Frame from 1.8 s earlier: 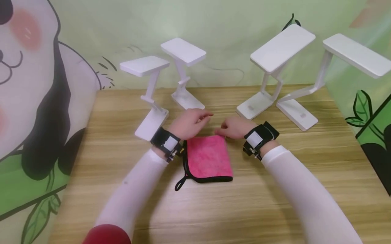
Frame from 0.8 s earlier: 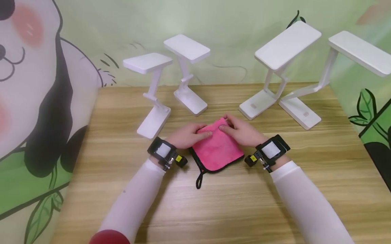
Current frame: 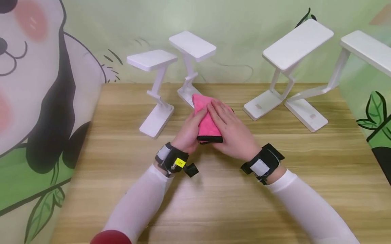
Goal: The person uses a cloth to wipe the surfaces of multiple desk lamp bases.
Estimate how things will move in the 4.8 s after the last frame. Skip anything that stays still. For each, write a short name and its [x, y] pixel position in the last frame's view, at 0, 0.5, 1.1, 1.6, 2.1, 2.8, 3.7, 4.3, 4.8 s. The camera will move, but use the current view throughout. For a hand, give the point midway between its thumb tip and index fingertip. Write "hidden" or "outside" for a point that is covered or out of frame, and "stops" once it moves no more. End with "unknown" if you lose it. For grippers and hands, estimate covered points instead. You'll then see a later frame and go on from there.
pink cloth with black trim: [206, 122] [204, 120] [224, 110] [228, 109] [175, 122] [174, 119] [173, 121] [173, 117] [176, 132]
small white folding desk lamp: [155, 89] [155, 89] [155, 89] [157, 91] [160, 94] stops
left hand: [206, 107] [202, 109] [145, 97] [161, 99] [165, 100] [165, 103] stops
right hand: [205, 126] [204, 122] [223, 107] [230, 102] [181, 122] [161, 128] [164, 131] [160, 126] [166, 139]

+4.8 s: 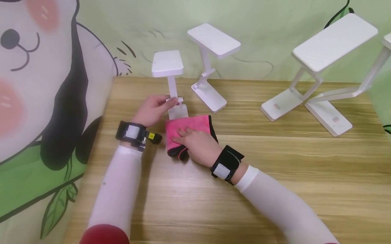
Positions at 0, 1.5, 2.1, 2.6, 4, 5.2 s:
pink cloth with black trim: [189, 130] [189, 129] [187, 118] [189, 130] [188, 117] [188, 121]
right hand: [179, 138] [182, 138] [176, 126] [179, 137] [175, 125] [177, 127]

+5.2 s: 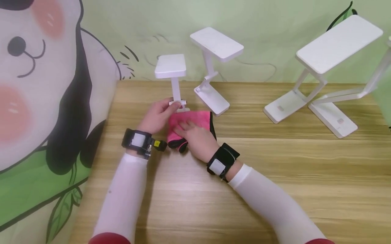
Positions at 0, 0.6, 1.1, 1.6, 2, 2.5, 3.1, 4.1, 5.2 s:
pink cloth with black trim: [191, 124] [198, 138] [195, 127] [198, 125] [199, 126] [207, 122] [228, 113] [231, 114] [211, 121]
small white folding desk lamp: [177, 96] [177, 96] [164, 88] [147, 76] stops
small white folding desk lamp: [211, 73] [211, 73] [211, 73] [211, 73] [211, 73] [211, 73] [211, 73] [211, 70] [216, 89]
left hand: [183, 105] [182, 105] [169, 94] [152, 83] [151, 82] [146, 80] [190, 92] [210, 80] [214, 97]
right hand: [180, 130] [189, 145] [199, 127] [203, 124] [205, 125] [212, 121] [232, 113] [234, 113] [216, 122]

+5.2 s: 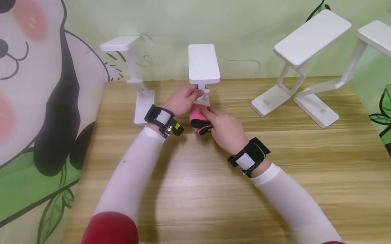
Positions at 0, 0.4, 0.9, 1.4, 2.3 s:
pink cloth with black trim: [200, 118] [207, 123] [208, 107] [210, 122] [210, 122]
right hand: [204, 118] [198, 131] [195, 116] [200, 130] [200, 130]

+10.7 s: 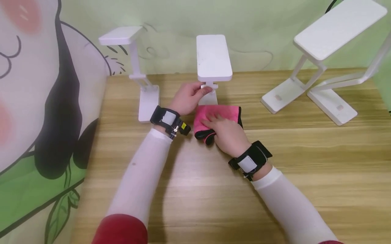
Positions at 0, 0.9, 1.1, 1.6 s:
pink cloth with black trim: [217, 117] [219, 124] [218, 122] [215, 101]
right hand: [206, 123] [210, 132] [207, 129] [201, 108]

